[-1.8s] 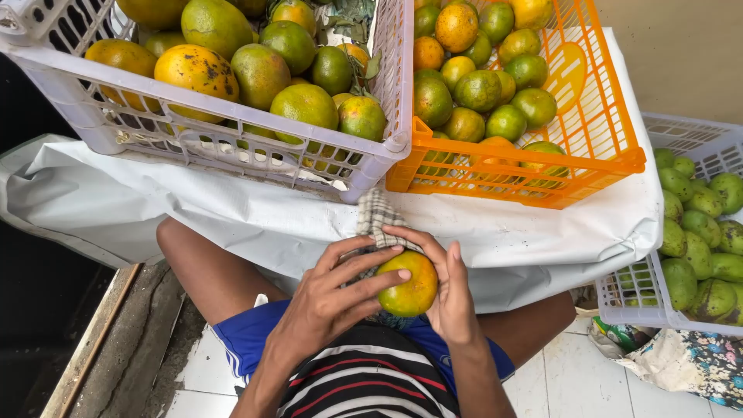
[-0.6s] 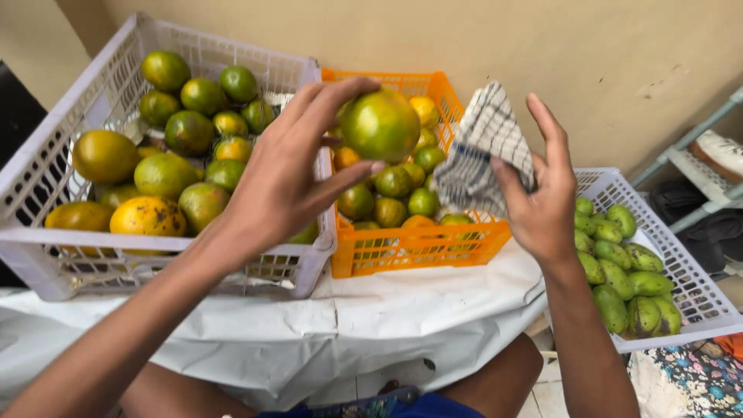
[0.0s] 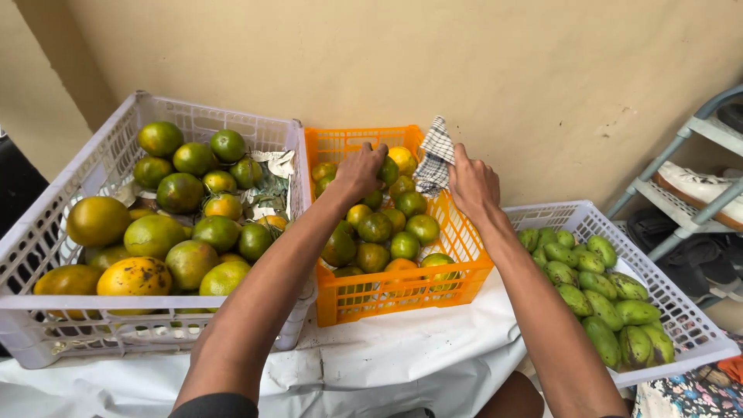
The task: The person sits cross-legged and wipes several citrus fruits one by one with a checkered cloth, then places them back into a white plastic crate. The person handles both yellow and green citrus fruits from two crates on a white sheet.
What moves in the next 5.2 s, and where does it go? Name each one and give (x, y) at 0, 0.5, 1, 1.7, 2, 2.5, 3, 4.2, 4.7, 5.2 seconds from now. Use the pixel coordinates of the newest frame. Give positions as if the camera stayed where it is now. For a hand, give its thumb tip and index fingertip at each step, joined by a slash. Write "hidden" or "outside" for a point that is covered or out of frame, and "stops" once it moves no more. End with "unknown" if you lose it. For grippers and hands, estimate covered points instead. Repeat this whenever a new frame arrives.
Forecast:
checkered cloth: (434, 157) (388, 145) (400, 156) (311, 123) (186, 133) (180, 171) (206, 154) (441, 178) (423, 389) (366, 413)
green-orange citrus fruit: (385, 170) (384, 170) (383, 174) (388, 201) stops
yellow citrus fruit: (98, 221) (98, 221) (98, 221) (98, 221) (98, 221) (131, 215) (151, 145) (378, 190) outside outside
left hand: (383, 185)/(381, 154) (392, 210)/(390, 175) (398, 208)/(397, 173) (172, 178)/(180, 131) (96, 238)/(117, 175) (127, 205)/(118, 200) (181, 173)/(141, 125) (393, 221)/(388, 165) outside/(363, 395) outside/(333, 387)
right hand: (451, 166)/(457, 159) (408, 167)/(413, 152) (417, 165)/(422, 151) (330, 125)/(344, 123) (189, 122)/(216, 125) (188, 171)/(201, 149) (209, 142)/(231, 145) (456, 184)/(442, 171) (447, 403)/(441, 377) outside/(381, 400)

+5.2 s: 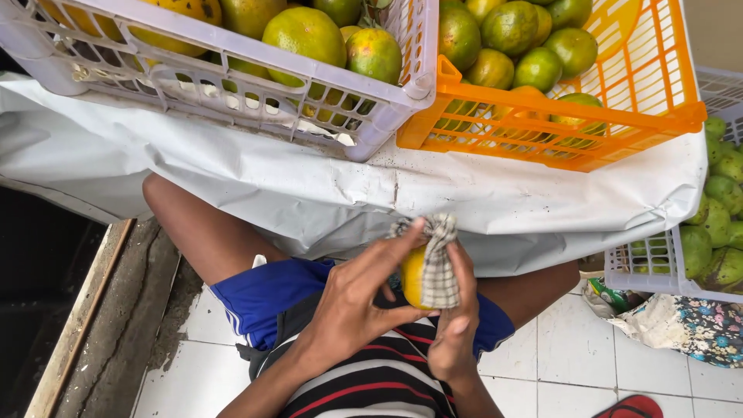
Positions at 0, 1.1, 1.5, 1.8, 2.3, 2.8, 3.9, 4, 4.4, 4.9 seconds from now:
checkered cloth: (437, 258) (438, 235) (435, 266) (445, 235) (440, 232) (408, 256) (416, 259) (420, 249) (399, 263) (444, 245)
yellow citrus fruit: (420, 279) (426, 272) (413, 258) (420, 261) (421, 273) (406, 267) (414, 271) (419, 286) (396, 232) (408, 253)
left hand: (433, 312)/(415, 224) (432, 302)/(420, 232) (424, 294)/(415, 233) (428, 290)/(413, 240) (421, 306)/(425, 256) (402, 290)/(401, 250) (421, 288)/(408, 230) (424, 310)/(409, 249) (399, 260)/(385, 217) (430, 294)/(393, 218)
right hand: (466, 323)/(452, 248) (479, 294)/(452, 234) (422, 330)/(454, 267) (467, 303)/(455, 246) (491, 313)/(457, 242) (400, 333)/(411, 255) (400, 338)/(401, 270) (439, 327)/(413, 255) (386, 348)/(391, 278) (434, 332)/(450, 251)

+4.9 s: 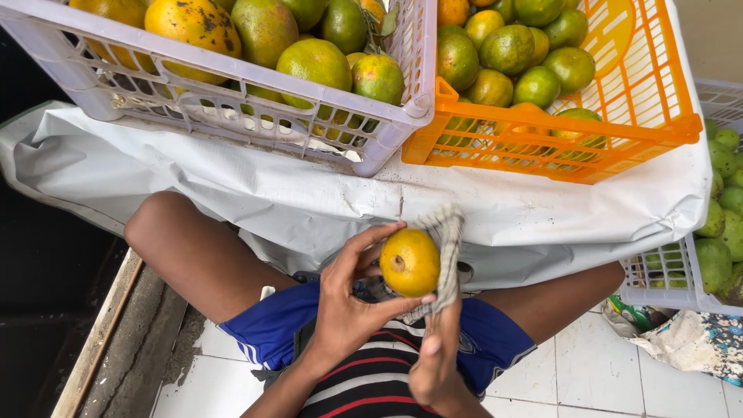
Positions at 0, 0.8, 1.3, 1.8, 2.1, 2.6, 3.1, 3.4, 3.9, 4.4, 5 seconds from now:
checkered cloth: (445, 255) (407, 279) (424, 277) (435, 252) (424, 281) (421, 266) (430, 270) (414, 269) (416, 282) (431, 280) (406, 278)
yellow citrus fruit: (410, 262) (407, 249) (398, 253) (413, 280) (409, 268) (402, 255) (401, 264) (422, 306) (404, 259) (401, 259) (395, 255)
left hand: (431, 302)/(394, 229) (414, 276)/(402, 227) (411, 287)/(385, 225) (426, 324)/(410, 244) (420, 303)/(409, 239) (415, 289)/(399, 229) (416, 302)/(397, 230) (429, 328)/(420, 273) (411, 284)/(404, 238) (417, 291)/(395, 231) (400, 280)/(394, 234)
right hand: (435, 339)/(451, 261) (406, 357)/(421, 288) (415, 351)/(436, 278) (469, 303)/(441, 238) (425, 343)/(437, 258) (399, 370)/(411, 290) (439, 373)/(441, 285) (448, 342)/(424, 260) (393, 364)/(392, 292) (404, 358)/(424, 289) (378, 353)/(389, 283)

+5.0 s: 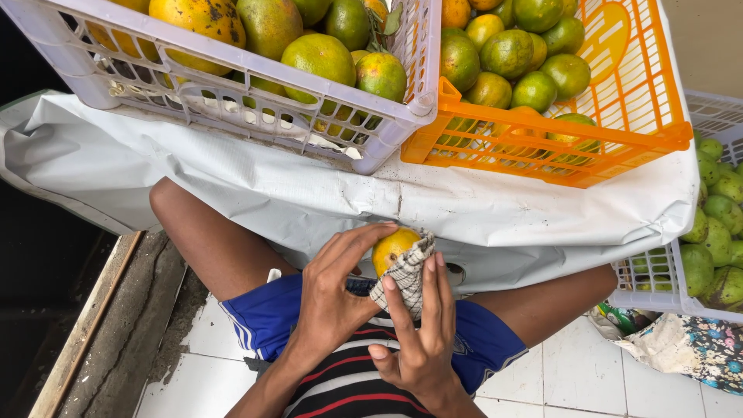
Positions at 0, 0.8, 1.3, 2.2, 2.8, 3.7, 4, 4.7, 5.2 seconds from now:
checkered cloth: (406, 276) (425, 270) (421, 267) (424, 231) (403, 237) (390, 287) (416, 305) (447, 239) (462, 250)
yellow citrus fruit: (396, 253) (409, 287) (402, 256) (412, 276) (422, 280) (430, 281) (420, 257) (416, 265) (430, 253)
left hand: (400, 278)/(395, 232) (414, 321)/(413, 253) (417, 288)/(400, 234) (423, 316)/(405, 239) (425, 317)/(414, 247) (436, 319)/(432, 251) (432, 288)/(408, 233) (427, 303)/(413, 239) (439, 290)/(429, 222)
right hand: (378, 350)/(389, 281) (422, 339)/(420, 266) (418, 344)/(421, 268) (454, 310)/(432, 247) (476, 274)/(436, 236) (446, 248)/(430, 248) (479, 298)/(437, 255) (449, 335)/(445, 257) (465, 327)/(458, 256)

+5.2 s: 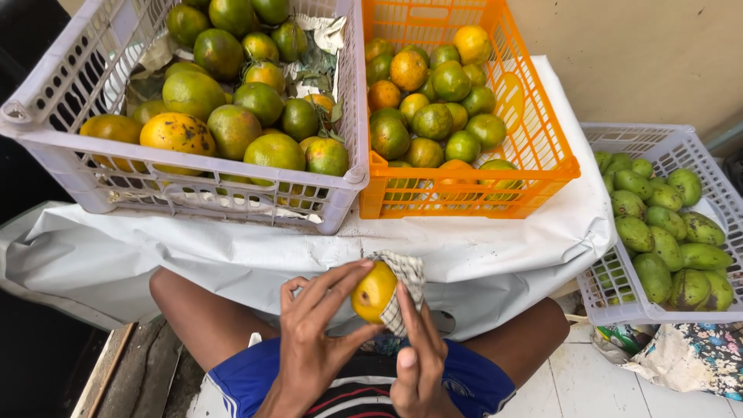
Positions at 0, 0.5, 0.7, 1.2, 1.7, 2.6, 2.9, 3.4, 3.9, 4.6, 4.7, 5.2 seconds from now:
checkered cloth: (403, 284) (465, 230) (488, 117) (482, 103) (474, 98) (451, 92) (455, 92) (438, 115) (456, 89) (452, 295) (439, 314) (452, 341)
yellow citrus fruit: (375, 291) (403, 109) (434, 51) (402, 92) stops
green citrus fruit: (258, 102) (258, 102) (258, 102) (258, 102) (258, 102) (258, 102) (262, 103) (267, 68) (278, 26) (306, 21) (326, 116) (383, 337)
left hand: (390, 323)/(369, 265) (411, 164)/(405, 52) (412, 78)/(430, 24) (394, 117)/(399, 78) (420, 112)/(408, 74) (266, 85)/(217, 88) (279, 131)/(252, 98) (281, 46)/(295, 59) outside/(289, 60) outside/(340, 61) (276, 28)/(365, 133) (403, 379)/(375, 293)
right hand: (411, 351)/(403, 291) (491, 249)/(524, 239) (520, 117)/(546, 80) (507, 90)/(520, 71) (498, 91)/(510, 73) (480, 87)/(496, 73) (480, 78)/(495, 72) (460, 86)/(470, 86) (489, 63)/(510, 96) (491, 287)/(478, 270) (476, 290)/(474, 307) (477, 320)/(464, 308)

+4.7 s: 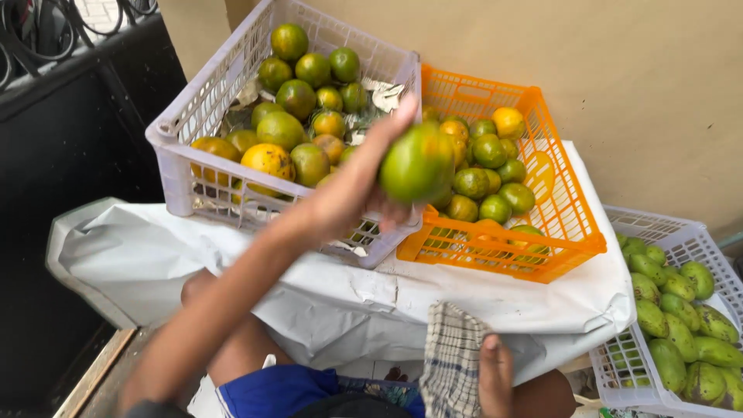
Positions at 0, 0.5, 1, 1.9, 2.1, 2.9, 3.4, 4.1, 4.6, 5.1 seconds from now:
checkered cloth: (453, 360) (469, 386) (417, 350) (424, 314) (436, 337) (416, 350) (417, 351) (414, 347) (412, 353) (429, 335)
green citrus fruit: (417, 164) (412, 367) (402, 346) (419, 357) (412, 339) (402, 345) (402, 333) (403, 346) (402, 335) (409, 344)
left hand: (407, 100)/(441, 181) (432, 408)/(407, 324) (413, 372)/(403, 309) (422, 381)/(417, 326) (419, 362)/(407, 311) (413, 371)/(411, 319) (407, 355)/(396, 305) (401, 371)/(409, 318) (383, 360)/(401, 310) (411, 361)/(411, 314)
right hand: (493, 340)/(488, 358) (496, 369)/(483, 355) (420, 417)/(428, 351) (458, 370)/(443, 319) (418, 407)/(432, 341) (419, 416)/(421, 348) outside/(429, 358) (395, 413)/(419, 348) (401, 414)/(416, 356) (420, 393)/(429, 339)

